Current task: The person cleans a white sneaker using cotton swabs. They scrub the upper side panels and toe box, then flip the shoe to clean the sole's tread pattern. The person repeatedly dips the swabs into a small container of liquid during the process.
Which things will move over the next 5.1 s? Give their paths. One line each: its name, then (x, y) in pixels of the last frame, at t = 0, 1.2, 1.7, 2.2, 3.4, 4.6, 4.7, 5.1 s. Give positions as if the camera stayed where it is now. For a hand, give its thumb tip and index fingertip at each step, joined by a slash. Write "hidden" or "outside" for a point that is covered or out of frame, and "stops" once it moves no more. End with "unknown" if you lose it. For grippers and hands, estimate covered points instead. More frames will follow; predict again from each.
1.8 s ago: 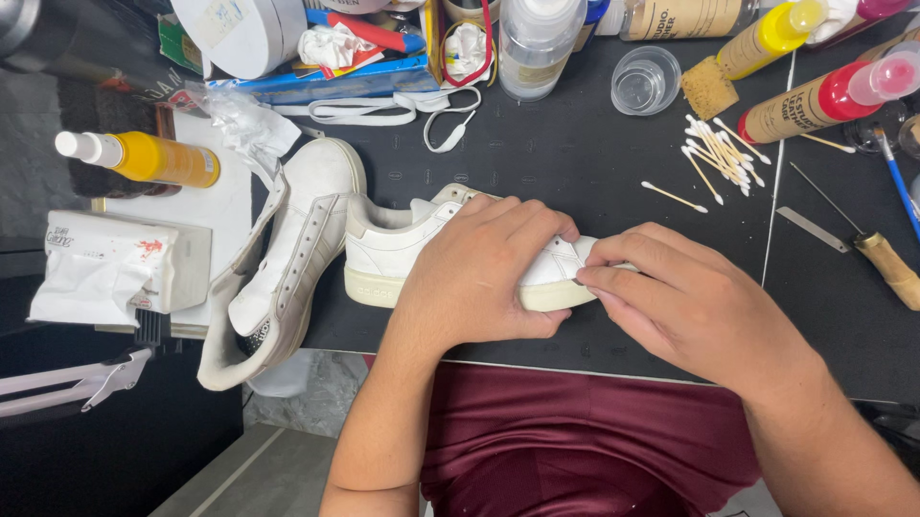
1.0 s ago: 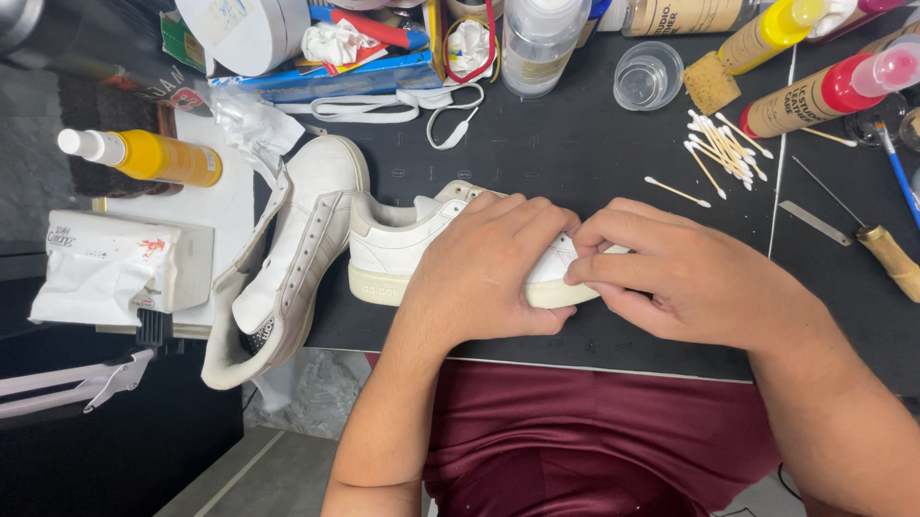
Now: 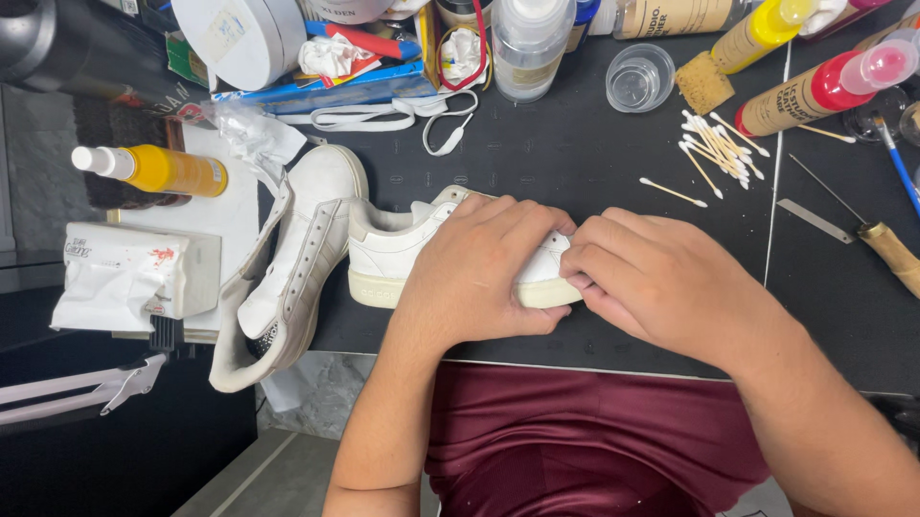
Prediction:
white sneaker with beige stripes: (471, 251) (488, 267) (518, 228) (513, 217) (466, 225) (470, 218) stops
taped utility blade: hidden (658, 259) (630, 245) (600, 230) stops
cotton swab: hidden hidden hidden hidden (681, 155) (495, 279) (490, 283) (484, 282)
left hand: (559, 315)/(562, 233) (460, 337)/(391, 278) (523, 326)/(414, 281) (493, 294)/(442, 271) (480, 332)/(443, 321) (440, 279)/(442, 267) (436, 277)/(442, 271) (433, 271)/(441, 270)
right hand: (580, 297)/(581, 275) (597, 265)/(623, 194) (597, 206)/(645, 122) (572, 205)/(602, 116) (702, 183)/(716, 183) (524, 281)/(518, 267) (519, 288)/(512, 277) (512, 292)/(502, 278)

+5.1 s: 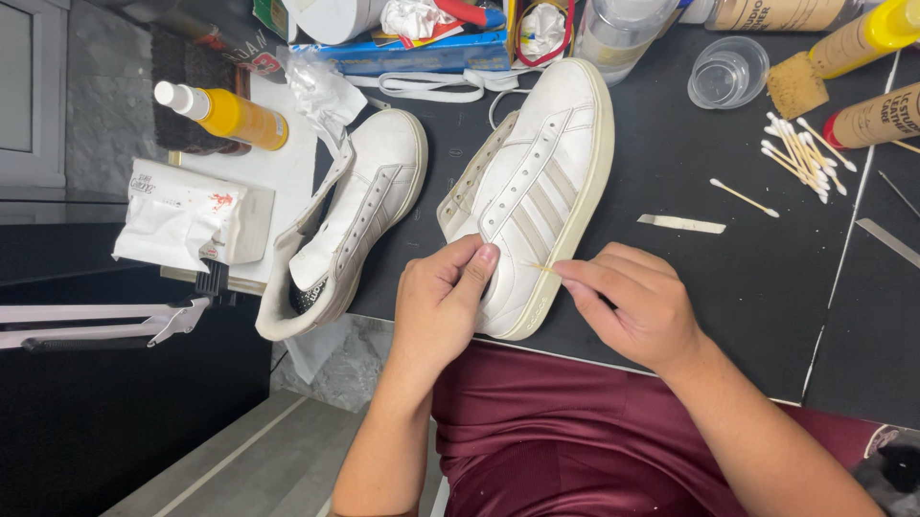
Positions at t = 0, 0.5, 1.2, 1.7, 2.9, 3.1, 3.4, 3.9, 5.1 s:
white sneaker with beige stripes: (538, 198) (540, 197) (541, 199) (541, 198) (543, 198) (541, 200) (535, 198) (394, 244) (602, 254)
cotton swab: (542, 266) (539, 266) (538, 252) (537, 245) (544, 309) (550, 293) (590, 269) (686, 233) (717, 213)
left hand: (491, 249)/(495, 250) (491, 248)/(495, 256) (496, 251)/(503, 249) (496, 251)/(501, 255) (494, 248)/(498, 257) (495, 250)/(499, 257) (521, 287)/(499, 258) (322, 395)/(329, 296) (639, 387)/(630, 363)
right hand: (568, 280)/(563, 264) (571, 274)/(561, 257) (572, 263)/(557, 242) (570, 253)/(556, 235) (569, 321)/(559, 303) (570, 307)/(561, 289) (604, 271)/(603, 262) (698, 242)/(691, 240) (731, 223)/(704, 228)

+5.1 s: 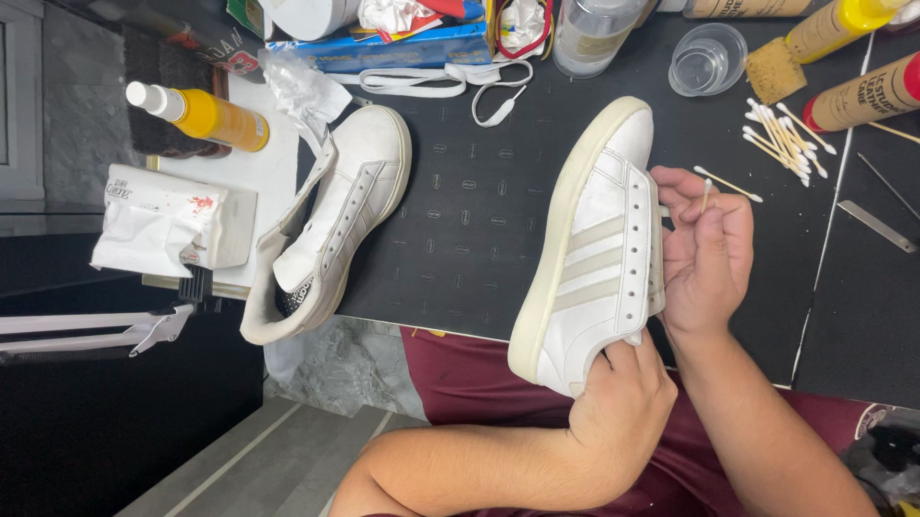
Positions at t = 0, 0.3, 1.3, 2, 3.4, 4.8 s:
white sneaker with beige stripes: (592, 244) (595, 246) (500, 219) (539, 210) stops
cotton swab: (704, 198) (706, 197) (610, 257) (600, 269) (565, 277) (525, 328)
left hand: (633, 376)/(623, 353) (633, 373)/(621, 348) (467, 316)/(456, 248) (517, 305)/(506, 250) (510, 297)/(502, 269) (508, 291)/(504, 251)
right hand: (719, 208)/(692, 214) (716, 207)/(693, 214) (618, 268)/(616, 255) (612, 271)/(606, 259) (577, 281)/(577, 270) (542, 332)/(539, 319)

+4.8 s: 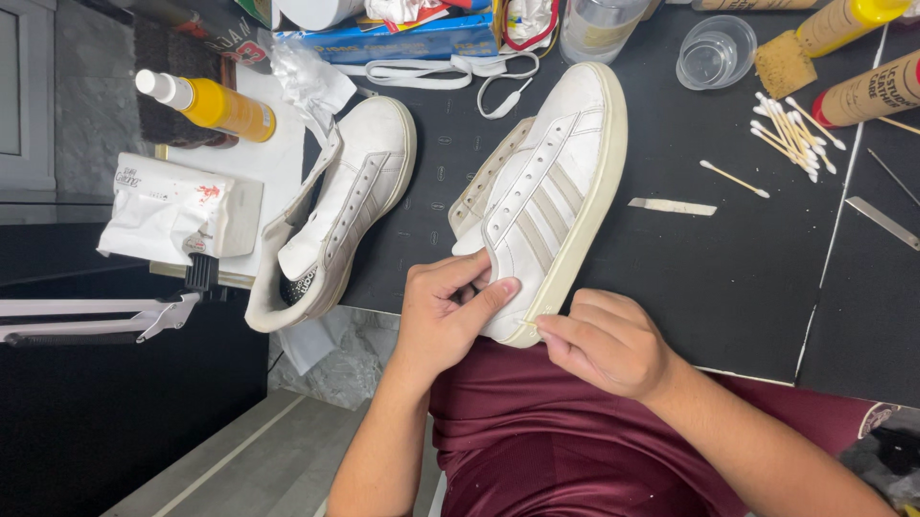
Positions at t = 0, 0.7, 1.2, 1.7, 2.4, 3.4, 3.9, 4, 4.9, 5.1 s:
white sneaker with beige stripes: (546, 201) (544, 201) (527, 196) (508, 178) (517, 167) stops
cotton swab: (529, 323) (530, 316) (637, 264) (754, 77) (748, 48) (535, 296) (538, 291) (539, 290) (530, 292) (528, 298)
left hand: (512, 286)/(508, 246) (510, 283)/(508, 242) (485, 266)/(492, 231) (508, 264)/(485, 218) (492, 235)/(490, 249) (494, 230)/(497, 221) (493, 229)/(497, 225) (495, 230)/(491, 235) (495, 227)/(505, 225) (491, 223)/(503, 239)
right hand: (545, 328)/(543, 314) (543, 325)/(541, 311) (634, 273)/(641, 262) (740, 79)/(749, 78) (746, 70)/(745, 51) (556, 297)/(554, 287) (553, 297)/(550, 284) (554, 295)/(551, 282) (548, 295)/(542, 284) (546, 296)/(542, 286)

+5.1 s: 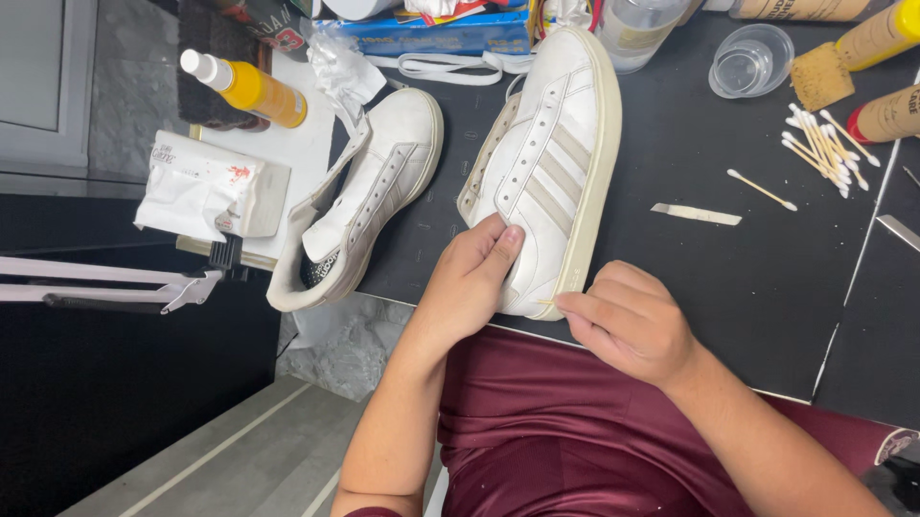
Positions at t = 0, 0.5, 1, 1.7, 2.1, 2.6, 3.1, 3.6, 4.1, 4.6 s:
white sneaker with beige stripes: (552, 172) (553, 170) (554, 170) (548, 171) (547, 171) (551, 170) (550, 173) (542, 173) (553, 177) (574, 230)
cotton swab: (551, 303) (558, 287) (560, 294) (564, 272) (560, 273) (560, 242) (560, 260) (623, 219) stops
left hand: (519, 226)/(528, 243) (516, 225)/(527, 253) (518, 221)/(524, 252) (517, 223)/(516, 258) (514, 221)/(518, 250) (519, 224)/(521, 246) (518, 228)/(526, 242) (543, 273)/(542, 237) (559, 273)/(546, 249) (554, 360)/(543, 319)
right hand: (569, 302)/(566, 291) (573, 288)/(572, 279) (573, 295)/(575, 288) (575, 277)/(575, 271) (576, 270)/(577, 263) (576, 251)/(577, 240) (574, 257)/(574, 249) (635, 225)/(637, 217) (633, 225)/(626, 220) (660, 215)/(650, 211)

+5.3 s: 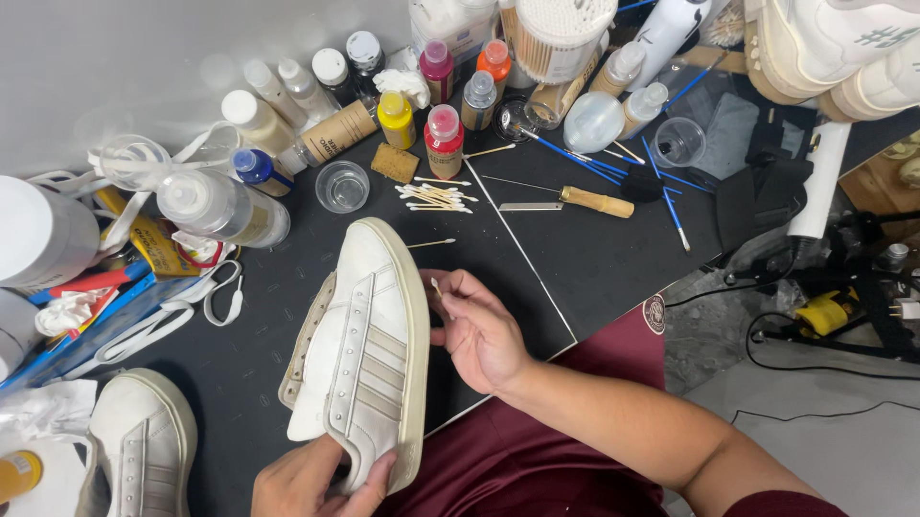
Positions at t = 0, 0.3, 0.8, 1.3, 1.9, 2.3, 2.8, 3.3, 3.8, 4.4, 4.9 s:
white sneaker with beige stripes: (359, 359) (387, 329) (472, 259) (460, 256) (483, 270) (431, 285) (412, 296) (414, 291) (397, 287) (405, 308) (394, 312)
cotton swab: (437, 289) (498, 257) (533, 255) (496, 297) (507, 282) (447, 312) (493, 244) (501, 191) (419, 160) stops
cotton swab: (430, 243) (430, 243) (430, 243) (430, 243) (430, 243) (430, 243) (430, 243) (430, 243) (430, 243) (497, 209) (424, 120)
left hand: (388, 455)/(359, 431) (391, 435)/(379, 394) (460, 376)/(453, 328) (454, 369)/(398, 264) (465, 387)/(439, 302) (426, 405)/(385, 232) (333, 262)/(410, 219) (362, 229)/(454, 215) (347, 208)/(454, 200) (369, 249)/(485, 208) (356, 252)/(490, 216)
right hand: (449, 298)/(441, 298) (503, 263)/(492, 274) (580, 284)/(553, 273) (460, 356)/(507, 304) (482, 338)/(545, 281) (445, 373)/(492, 289) (542, 250)/(545, 265) (541, 207)/(546, 201) (520, 203)/(522, 184) (544, 232)/(552, 222) (506, 145)/(506, 137)

